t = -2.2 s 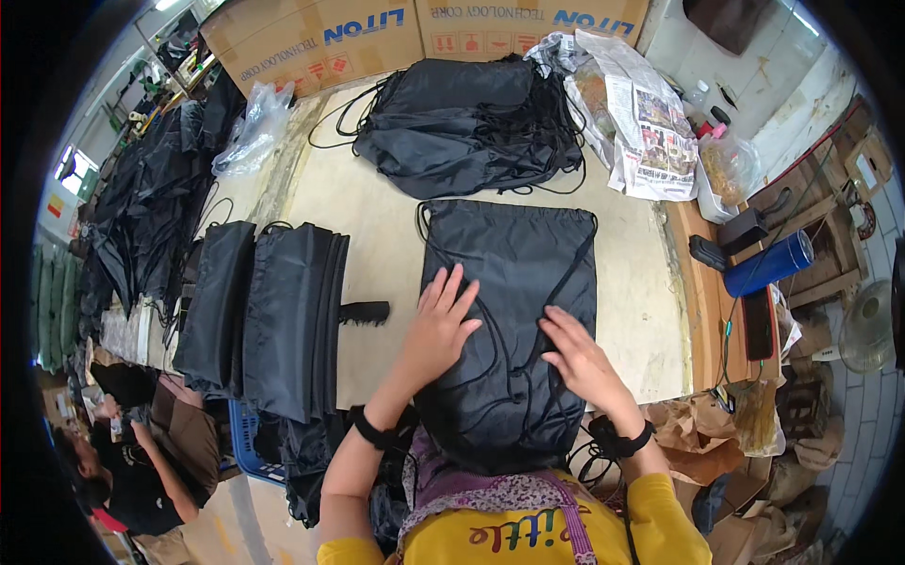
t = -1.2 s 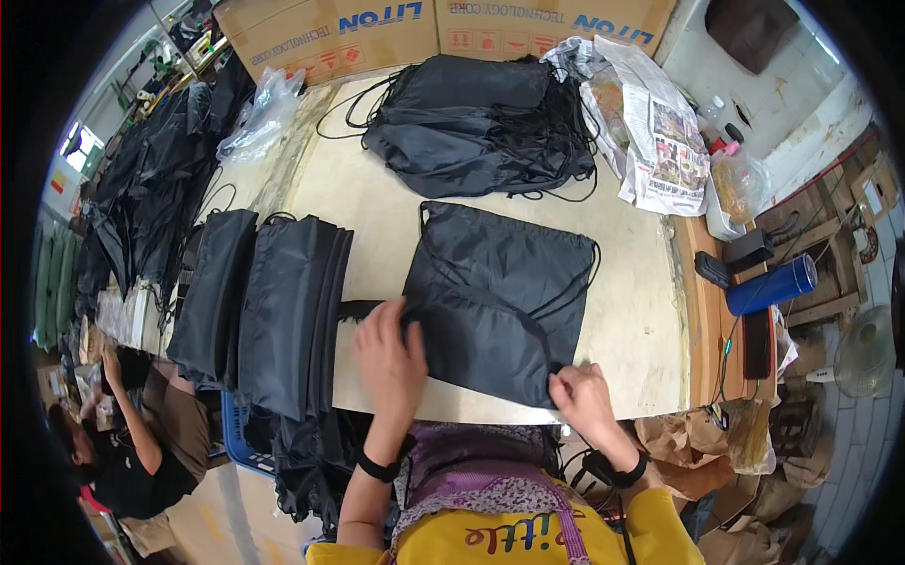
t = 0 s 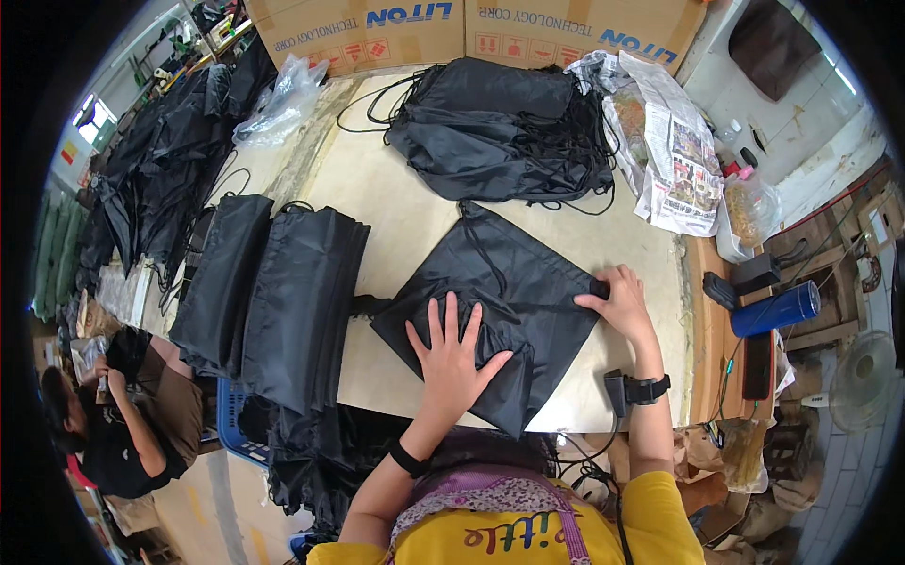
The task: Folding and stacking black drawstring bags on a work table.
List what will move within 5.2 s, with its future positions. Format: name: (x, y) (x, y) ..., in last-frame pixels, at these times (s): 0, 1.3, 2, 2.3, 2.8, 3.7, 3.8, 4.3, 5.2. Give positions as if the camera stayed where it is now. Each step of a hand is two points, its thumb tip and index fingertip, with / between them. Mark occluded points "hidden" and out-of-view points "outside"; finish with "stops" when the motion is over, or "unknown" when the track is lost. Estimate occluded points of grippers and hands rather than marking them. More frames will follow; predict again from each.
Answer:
black drawstring bag: (491, 314) (460, 349) (469, 365) (462, 363) (398, 308) (301, 299) (308, 300) (296, 302) (287, 298)
stack of folded black bags: (222, 282) (222, 282) (222, 282) (222, 282) (222, 282) (222, 282) (222, 282) (222, 282) (256, 245)
left hand: (504, 355)/(475, 307) (398, 379)/(385, 359) (491, 379)/(445, 314) (489, 388)/(444, 312) (406, 394)/(370, 361) (323, 313)/(311, 279) (325, 315)/(313, 282) (319, 316)/(300, 279) (269, 209)/(244, 210)
right hand: (578, 295)/(594, 275) (535, 420)/(481, 412) (462, 342)/(450, 296) (456, 343)/(462, 283) (417, 270)/(412, 258) (320, 245)/(324, 204) (320, 259)/(325, 222) (327, 248)/(317, 228) (303, 301)/(307, 273)

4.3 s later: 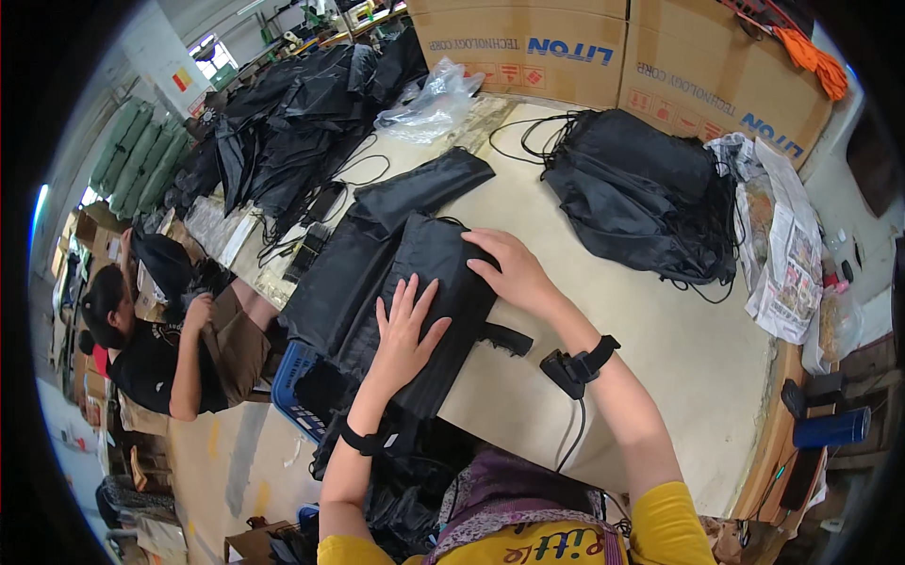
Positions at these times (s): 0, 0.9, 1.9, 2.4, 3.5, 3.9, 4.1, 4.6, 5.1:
black drawstring bag: hidden hidden hidden hidden (673, 184) (652, 354) (650, 369) (634, 395) (629, 406)
stack of folded black bags: (361, 254) (383, 232) (343, 275) stops
left hand: (443, 327)/(433, 286) (406, 203)/(377, 196) (295, 299)/(295, 280) (443, 375)/(435, 323) (527, 404)/(526, 362) (588, 382)/(575, 327) (601, 405)/(612, 364) (577, 441)/(615, 435) (590, 404)/(603, 377)
right hand: (471, 266)/(465, 243) (430, 307)/(442, 282) (430, 299)/(440, 275) (431, 297)/(440, 272) (721, 272)/(716, 271) (618, 488)/(614, 487) (661, 462)/(661, 461) (693, 444)/(688, 435) (633, 447)/(652, 409)

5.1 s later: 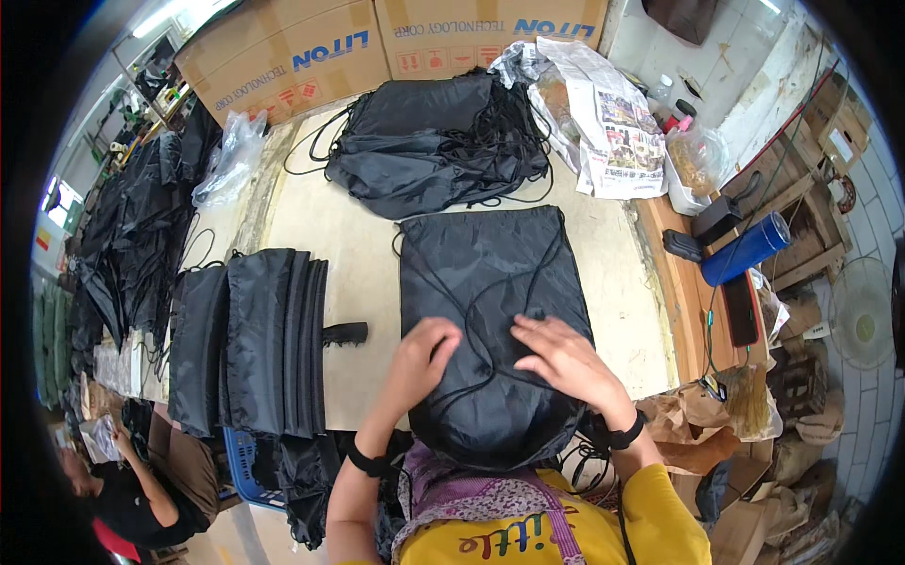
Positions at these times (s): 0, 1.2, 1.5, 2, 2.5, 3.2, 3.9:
black drawstring bag: (495, 336) (471, 319) (466, 320) (458, 318) (472, 314) (451, 350) (461, 361)
left hand: (456, 353)/(459, 323) (465, 362)/(442, 318) (487, 374)/(450, 324) (489, 362)/(446, 318) (498, 363)/(466, 321) (446, 390)/(443, 366) (485, 369)/(437, 311)
right hand: (520, 372)/(519, 328) (528, 404)/(548, 409) (529, 343)/(495, 314) (520, 278)/(528, 255) (549, 271)/(541, 261) (543, 402)/(489, 408) (554, 369)/(523, 352)

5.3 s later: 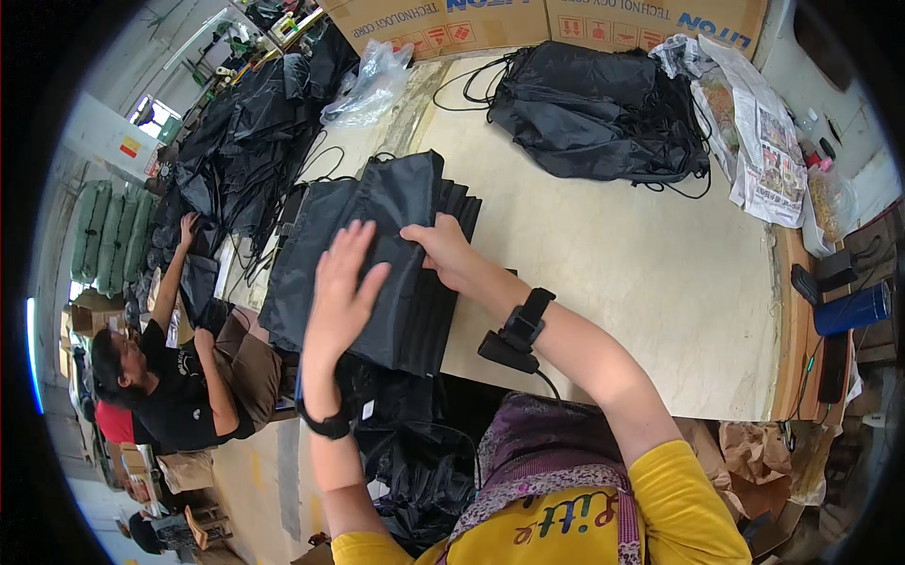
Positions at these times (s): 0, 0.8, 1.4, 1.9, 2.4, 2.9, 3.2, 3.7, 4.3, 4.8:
stack of folded black bags: (410, 275) (410, 275) (408, 273) (402, 272) (300, 195) (309, 263) (321, 263) (342, 265) (330, 257) (333, 261)
black fabric strip: (491, 277) (491, 277) (491, 277) (491, 277) (491, 277) (491, 277) (491, 277) (491, 277) (491, 277) (446, 283)
left hand: (380, 271)/(368, 227) (406, 277)/(399, 243) (418, 283)/(410, 251) (413, 285)/(407, 253) (246, 338)/(237, 318) (252, 255)/(249, 226) (338, 269)/(321, 228) (356, 273)/(339, 231) (335, 263)/(320, 224) unknown
right hand: (401, 229)/(403, 222) (423, 288)/(427, 300) (423, 235)/(437, 248) (438, 247)/(447, 235) (373, 129)/(370, 130) (323, 232)/(344, 225) (339, 235)/(369, 220) (360, 237)/(393, 223) (364, 251)/(368, 263) (396, 272)/(408, 267)

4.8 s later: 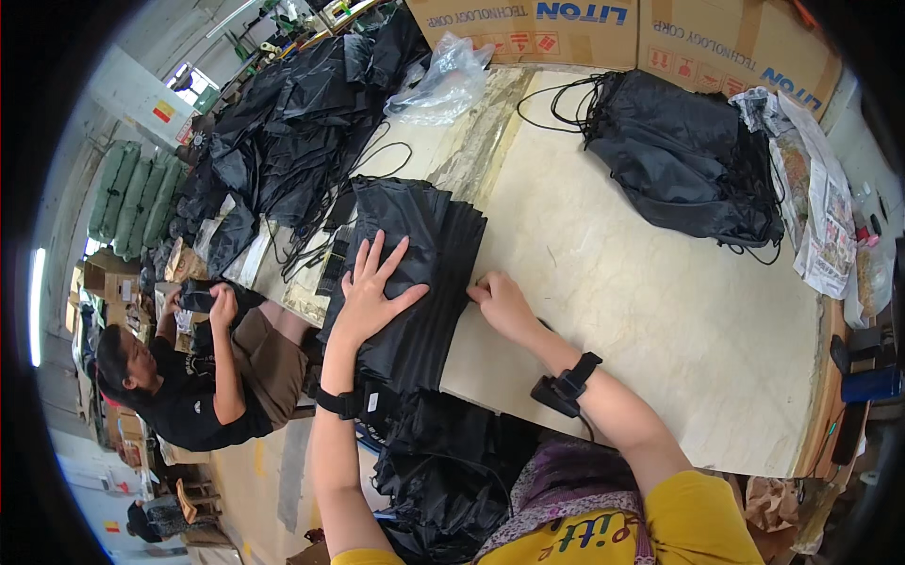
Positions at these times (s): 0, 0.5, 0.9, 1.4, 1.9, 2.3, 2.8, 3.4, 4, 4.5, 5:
stack of folded black bags: (407, 279) (409, 282) (407, 277) (407, 276) (411, 281) (431, 296) (597, 331) (598, 330) (590, 333) stops
black fabric strip: (537, 323) (460, 360) (460, 360) (460, 360) (460, 360) (460, 360) (460, 360) (460, 360) (490, 358) (640, 353) (628, 333)
right hand: (467, 295)/(479, 291) (420, 265)/(436, 277) (422, 263)/(447, 273) (421, 261)/(440, 268) (419, 262)/(442, 266) (454, 271)/(464, 257) (622, 309)/(611, 303) (621, 318)/(615, 299) (618, 319)/(615, 297) (619, 310)/(615, 292) (608, 319)/(612, 296)

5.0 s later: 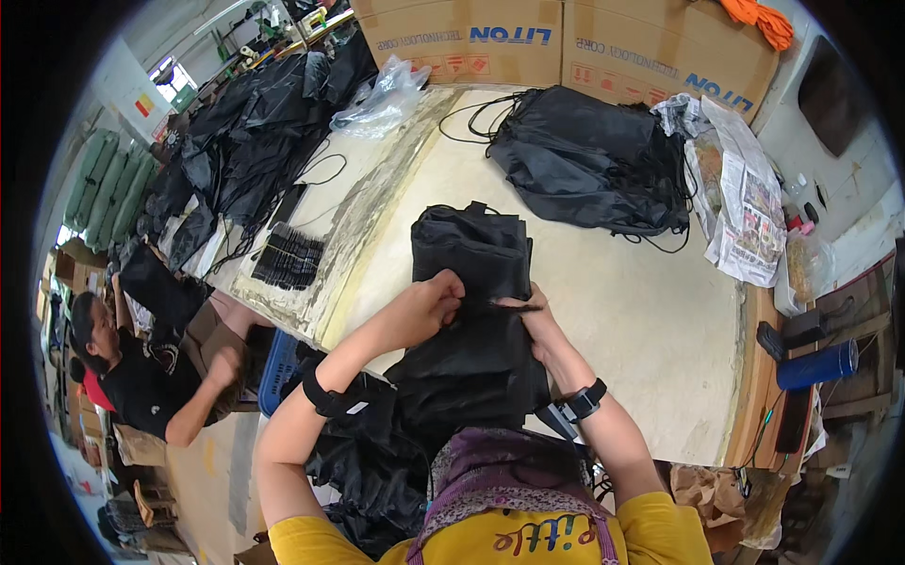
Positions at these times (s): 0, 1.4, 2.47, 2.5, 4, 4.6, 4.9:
black fabric strip: (495, 305) (505, 309) (539, 317) (540, 316) (521, 315) (527, 317) (526, 308)
left hand: (454, 299)/(457, 298) (498, 302)/(506, 306) (514, 297)/(520, 296) (514, 297)/(520, 296) (508, 318)/(525, 308) stops
right hand: (492, 301)/(504, 284) (484, 300)/(498, 287) (540, 346)/(543, 335) (541, 344)/(543, 332) (520, 324)/(518, 304) (519, 313)/(508, 299) (521, 306)/(518, 296)

